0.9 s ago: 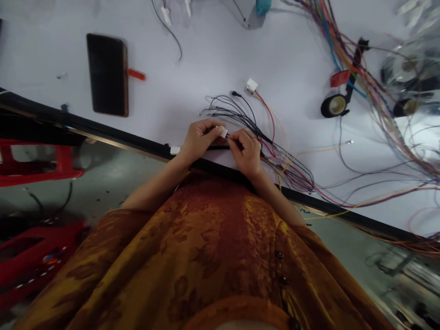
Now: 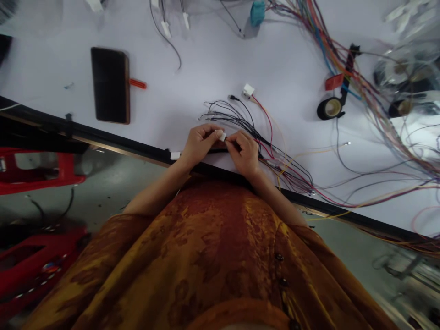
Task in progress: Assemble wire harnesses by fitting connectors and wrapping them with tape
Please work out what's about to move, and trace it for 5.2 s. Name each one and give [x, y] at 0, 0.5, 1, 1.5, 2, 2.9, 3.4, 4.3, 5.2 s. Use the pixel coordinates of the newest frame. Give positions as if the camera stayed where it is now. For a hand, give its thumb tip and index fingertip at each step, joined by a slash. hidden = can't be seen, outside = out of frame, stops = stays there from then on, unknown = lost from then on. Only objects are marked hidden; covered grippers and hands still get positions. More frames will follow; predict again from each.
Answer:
wire harness with white connectors: [257, 150] [254, 147] [262, 143] [260, 143] [264, 151] [269, 151] [266, 147] [273, 148] [268, 145]
black tape roll with yellowish core: [331, 108] [331, 108] [329, 107] [255, 113] [240, 139] [251, 123] [254, 125] [270, 125] [260, 130]
left hand: [223, 132]/[223, 133] [227, 127]/[223, 124] [230, 116]/[222, 115] [232, 118]/[223, 116] [237, 114]/[224, 114] [247, 131]/[239, 121] [241, 113]/[238, 109] [267, 131]/[261, 133] [259, 155]/[258, 157]
right hand: [228, 141]/[228, 147] [244, 140]/[241, 143] [337, 97]/[339, 97] [253, 107]/[257, 98] [231, 145]/[235, 128] [250, 121]/[253, 117] [249, 149]/[247, 147] [258, 150]/[256, 140] [262, 127]/[266, 128]

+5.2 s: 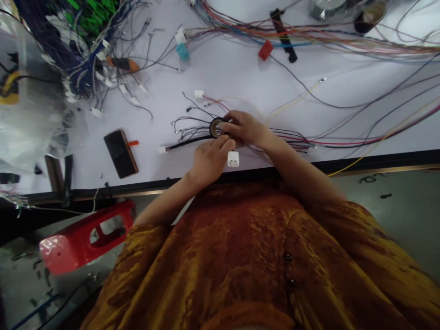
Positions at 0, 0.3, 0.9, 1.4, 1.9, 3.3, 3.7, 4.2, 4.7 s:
black tape roll with yellowish core: [218, 127] [236, 125] [229, 147] [224, 140] [236, 123] hidden [278, 99] stops
left hand: [229, 147]/[231, 150] [216, 132]/[217, 130] [227, 121]/[223, 127] [231, 141]/[233, 140] [225, 146]/[228, 145] [236, 130]/[232, 133] [229, 139]/[231, 134] [228, 124]/[227, 132] [226, 132]/[224, 138]
right hand: [220, 124]/[226, 123] [234, 125]/[237, 118] [228, 151]/[230, 137] [236, 146]/[229, 139] [234, 120]/[230, 117] unknown

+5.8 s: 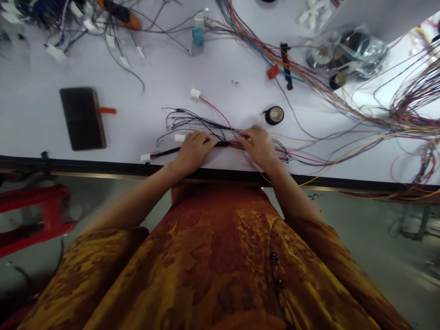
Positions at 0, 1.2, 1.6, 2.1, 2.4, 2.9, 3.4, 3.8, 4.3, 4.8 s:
left hand: [210, 146]/[217, 143] [170, 113]/[185, 118] [180, 112]/[190, 121] [190, 118]/[193, 125] [193, 117]/[199, 118] [188, 105]/[199, 120] [207, 121]/[210, 121] [207, 119]/[194, 92] [200, 103]/[205, 111] [194, 106]/[196, 107]
right hand: [240, 138]/[238, 139] [259, 114]/[261, 119] [262, 135]/[270, 133] [248, 100]/[241, 109] [241, 115]/[231, 133] [254, 116]/[240, 125] [222, 138]/[225, 143] [256, 116]/[237, 118] [282, 107]/[254, 123] [337, 119]/[325, 120]

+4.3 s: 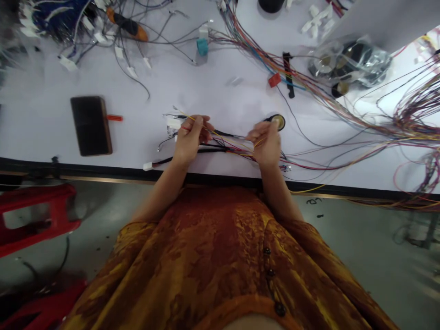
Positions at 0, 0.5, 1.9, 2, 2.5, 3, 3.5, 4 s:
wire harness with white connectors: [225, 147] [227, 142] [208, 138] [207, 138] [207, 140] [221, 138] [224, 140] [218, 139]
black tape roll with yellowish core: [276, 123] [276, 123] [276, 123] [276, 123] [276, 123] [276, 123] [253, 116] [194, 118]
left hand: [202, 113]/[207, 119] [196, 115]/[198, 116] [166, 113]/[174, 118] [166, 113]/[174, 118] [174, 120]/[179, 121] [178, 126]/[181, 120] [181, 119]/[178, 116] [182, 121]/[178, 120]
right hand: [282, 117]/[255, 131] [338, 129]/[326, 129] [183, 123]/[190, 128] [184, 124]/[189, 129] [187, 128]/[193, 132] [209, 126]/[209, 126] [258, 113]/[260, 110] [192, 105]/[194, 107]

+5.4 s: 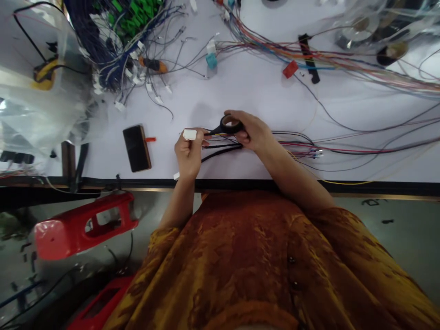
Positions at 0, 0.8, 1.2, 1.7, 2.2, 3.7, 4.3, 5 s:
black tape roll with yellowish core: [231, 123] [220, 120] [244, 122] [234, 128] [226, 128] [248, 145] stops
left hand: [202, 130]/[205, 134] [196, 122]/[209, 128] [201, 129]/[210, 131] [225, 121]/[227, 125] [214, 121]/[219, 122] [227, 126]/[225, 131] unknown
right hand: [229, 114]/[223, 118] [230, 156]/[227, 148] [251, 110]/[245, 112] [237, 151]/[234, 143] [240, 154]/[237, 147] [243, 151]/[244, 133] [241, 145]/[240, 138] [242, 146]/[239, 140]

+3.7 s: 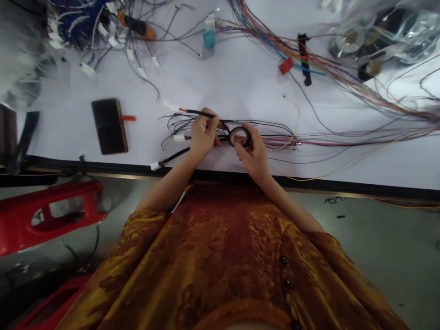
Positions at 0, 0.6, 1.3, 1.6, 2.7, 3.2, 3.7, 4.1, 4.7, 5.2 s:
wire harness with white connectors: [230, 134] [230, 135] [231, 136] [224, 134] [224, 144] [219, 145] [223, 142] [226, 142] [227, 137] [232, 127]
black tape roll with yellowish core: [239, 138] [243, 134] [239, 137] [247, 128] [284, 86] stops
right hand: [235, 142]/[237, 124] [233, 136]/[233, 128] [234, 138]/[230, 131] [217, 158]/[220, 165] [230, 120]/[223, 113] [223, 136]/[223, 138] unknown

